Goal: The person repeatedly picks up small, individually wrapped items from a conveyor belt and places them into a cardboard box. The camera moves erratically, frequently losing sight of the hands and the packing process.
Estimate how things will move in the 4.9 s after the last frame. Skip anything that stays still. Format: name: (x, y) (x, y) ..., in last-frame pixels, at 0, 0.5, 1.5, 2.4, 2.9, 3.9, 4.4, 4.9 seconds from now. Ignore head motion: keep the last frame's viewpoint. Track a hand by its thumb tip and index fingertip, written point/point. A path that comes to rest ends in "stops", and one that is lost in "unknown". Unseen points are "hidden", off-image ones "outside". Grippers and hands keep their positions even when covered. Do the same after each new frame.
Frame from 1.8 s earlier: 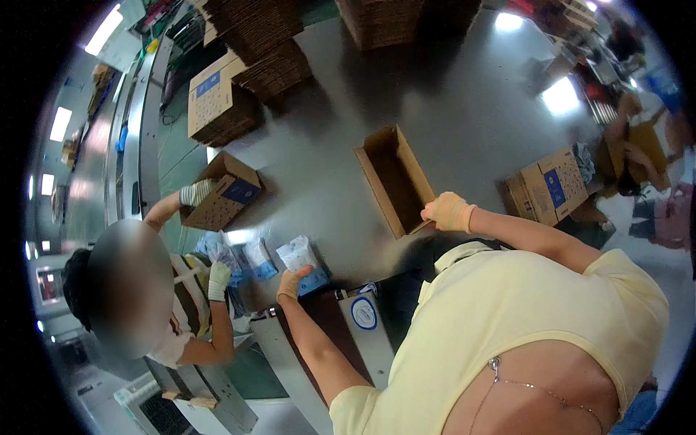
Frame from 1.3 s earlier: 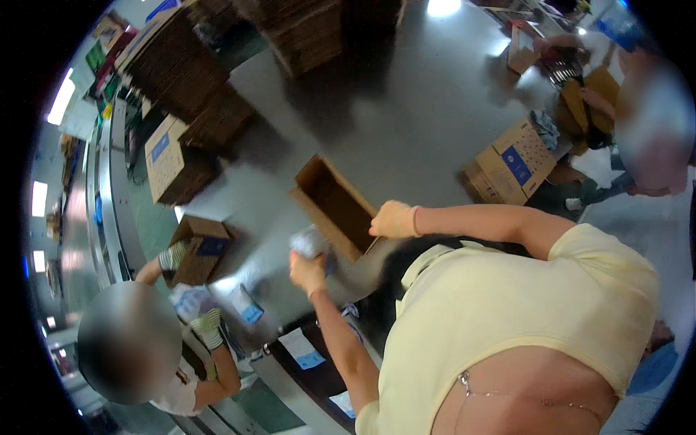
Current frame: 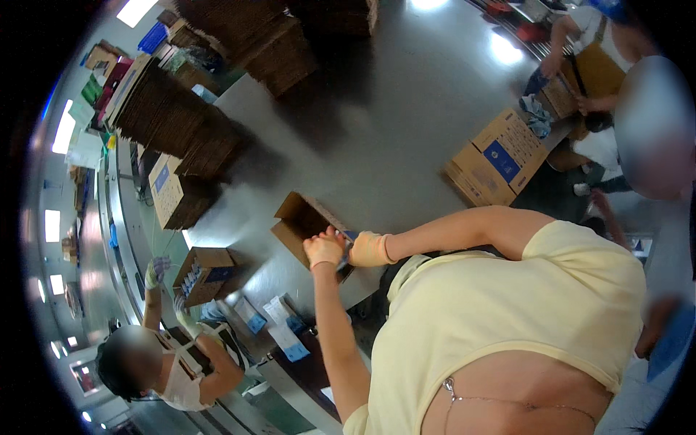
brown cardboard box with blue label: (311, 233) (316, 243) (331, 230) (324, 224) (324, 227) (331, 226) (323, 232) (323, 230)
bunch of white and blue packets: (282, 313) (282, 313) (310, 267) (334, 228) (353, 235) (331, 229) stops
bunch of white and blue packets: hidden hidden hidden hidden (303, 349) (280, 329) (304, 260) (264, 245)
left hand: (337, 239)/(329, 234) (350, 243)/(346, 234) (317, 283)/(296, 273) (339, 245)/(316, 221) (343, 214)/(344, 219) (282, 339)/(280, 340) (319, 269)/(305, 254) (287, 237)/(274, 225)
right hand: (363, 261)/(363, 258) (376, 251)/(373, 251) (383, 252)/(382, 251) (375, 260)/(370, 258) (374, 252)/(373, 249) (381, 245)/(377, 245) (375, 254)/(372, 252) (369, 260)/(364, 258)

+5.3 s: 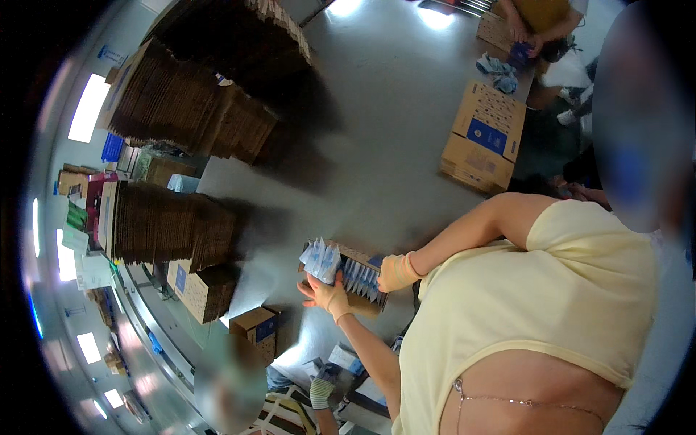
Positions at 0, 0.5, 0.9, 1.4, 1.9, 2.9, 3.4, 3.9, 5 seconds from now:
brown cardboard box with blue label: (346, 278) (342, 281) (345, 263) (420, 65) (536, 52) (536, 52) (536, 52) hidden hidden
brown cardboard box with blue label: (485, 135) (485, 135) (485, 135) (485, 135) (472, 134) (366, 228) (367, 215) (372, 236) (353, 263)
left hand: (340, 274)/(306, 270) (333, 277)/(305, 272) (329, 283)/(317, 275) (368, 257)/(360, 248) (442, 152)/(434, 142) (395, 165)/(398, 169) (381, 170)/(386, 174) (366, 263)/(380, 248) (365, 276)/(341, 270)
right hand: (396, 281)/(390, 281) (392, 291)/(387, 288) (391, 277)/(389, 272) (437, 90)/(438, 82) (475, 174)/(490, 176) (390, 216)/(389, 189) (402, 222)/(397, 190) (420, 254)/(416, 250) (406, 270)/(403, 267)

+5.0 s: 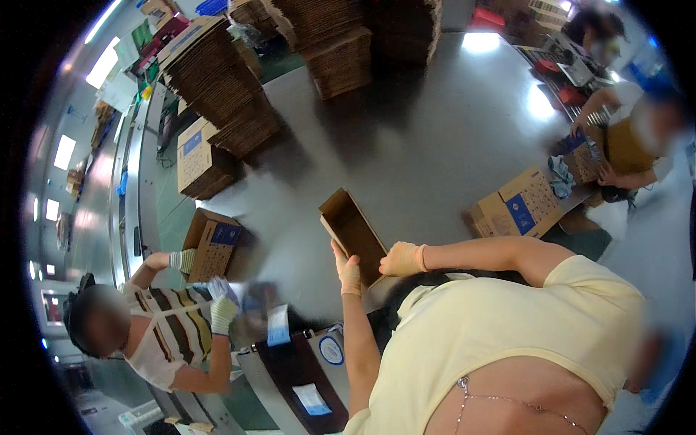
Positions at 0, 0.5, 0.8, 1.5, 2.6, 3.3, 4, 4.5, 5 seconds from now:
brown cardboard box with blue label: (355, 236) (367, 228) (368, 229) (374, 225) (372, 223) (372, 221) (365, 225) stops
bunch of white and blue packets: hidden hidden hidden hidden hidden outside outside (335, 417) (266, 321)
left hand: (355, 256)/(337, 237) (343, 334)/(335, 334) (350, 340)/(337, 342) (353, 337)/(340, 338) (355, 338)/(341, 338) (356, 336)/(344, 337) (324, 418)/(311, 415) (344, 425)/(325, 423) (265, 325)/(265, 322)
right hand: (394, 273)/(394, 269) (406, 266)/(404, 262) (405, 266)/(404, 262) (407, 266)/(407, 258) (407, 265)/(405, 257) (408, 262)/(406, 255) (403, 263)/(403, 256) stops

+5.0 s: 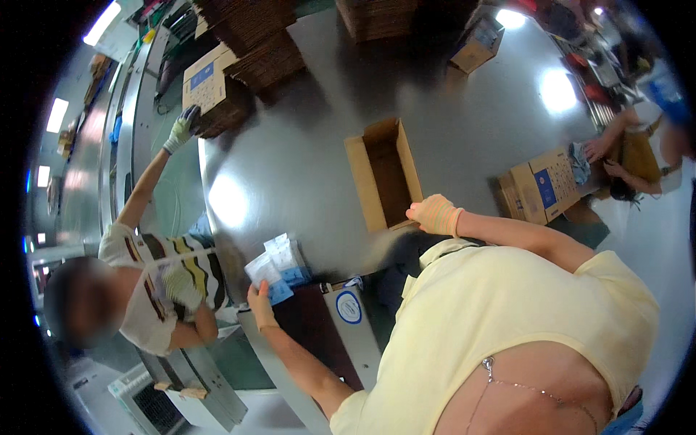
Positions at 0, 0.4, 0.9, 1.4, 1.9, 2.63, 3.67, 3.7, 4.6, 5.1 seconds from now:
bunch of white and blue packets: (269, 277) (336, 218) (345, 196) (408, 196) (403, 195) (405, 209) stops
bunch of white and blue packets: hidden hidden hidden hidden hidden (331, 375) (321, 197) (321, 192) (376, 172) (384, 186)
left hand: (264, 280)/(263, 278) (329, 241)/(312, 225) (331, 202)/(321, 186) (390, 211)/(378, 182) (395, 203)/(390, 190) (330, 378)/(317, 377) (333, 207)/(311, 194) (325, 203)/(299, 192) (344, 173)/(334, 148) (391, 158)/(383, 166)
right hand: (420, 225)/(418, 217) (424, 223)/(418, 219) (413, 219)/(406, 216) (410, 227)/(408, 224) (411, 224)/(407, 221) (421, 219)/(418, 216) (416, 227)/(411, 224) (415, 228)/(410, 225) (404, 228)/(399, 225) (410, 221)/(407, 216)

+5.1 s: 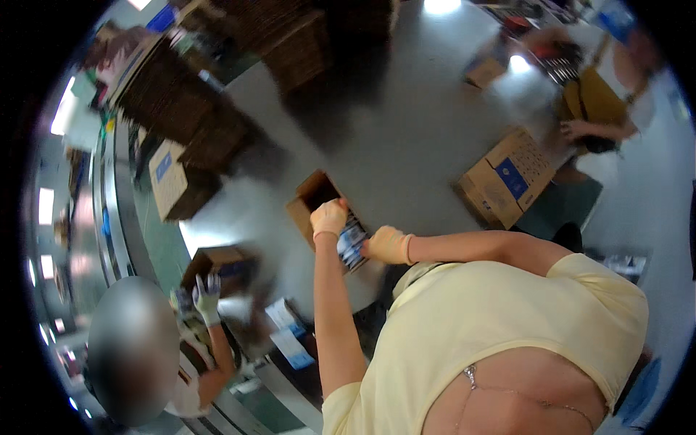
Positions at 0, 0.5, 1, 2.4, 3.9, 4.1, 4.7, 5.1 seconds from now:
brown cardboard box with blue label: (329, 220) (332, 243) (329, 239) (340, 241) (621, 120) stops
brown cardboard box with blue label: (509, 176) (509, 176) (509, 176) (509, 176) (509, 176) (509, 176) (474, 154) (387, 274)
bunch of white and blue packets: hidden (305, 362) (280, 326) (327, 217) hidden hidden hidden hidden
left hand: (342, 200)/(338, 208) (311, 372)/(298, 372) (278, 327)/(272, 330) (329, 235)/(294, 216) (374, 200)/(366, 191) (452, 167)/(449, 151) (447, 180)/(452, 186) (357, 323)/(355, 317)
right hand: (375, 254)/(371, 251) (394, 256)/(391, 252) (393, 257)/(388, 254) (343, 258)/(343, 248) (577, 103)/(578, 102) (545, 185)/(549, 188) (505, 200)/(522, 178) (437, 278)/(424, 272)

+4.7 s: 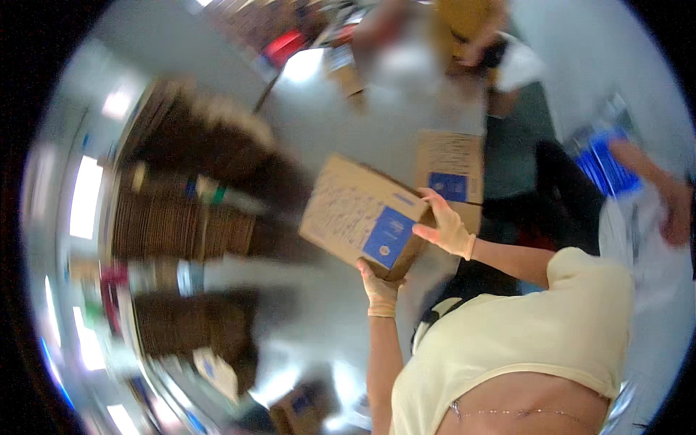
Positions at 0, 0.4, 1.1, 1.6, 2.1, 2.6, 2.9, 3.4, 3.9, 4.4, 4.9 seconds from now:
brown cardboard box with blue label: (364, 217) (375, 347) (358, 352) (404, 323) (428, 352) (440, 349) (432, 351) (432, 350) (430, 351) (428, 353) (427, 356)
left hand: (360, 256)/(376, 248) (389, 387)/(390, 381) (380, 348)/(369, 353) (406, 340)/(407, 331) (422, 373)/(422, 362) (451, 360)/(421, 367) (452, 358)/(429, 370) (488, 402)/(489, 405) (488, 405)/(483, 412) outside (407, 410)/(396, 409)
right hand: (412, 233)/(417, 196) (411, 329)/(398, 330) (396, 323)/(359, 304) (448, 310)/(447, 313) (477, 339)/(476, 338) (489, 344)/(488, 343) (485, 345)/(482, 343) (482, 344)/(480, 342) (482, 344)/(479, 341) (480, 348)/(477, 345) (479, 349)/(477, 348)

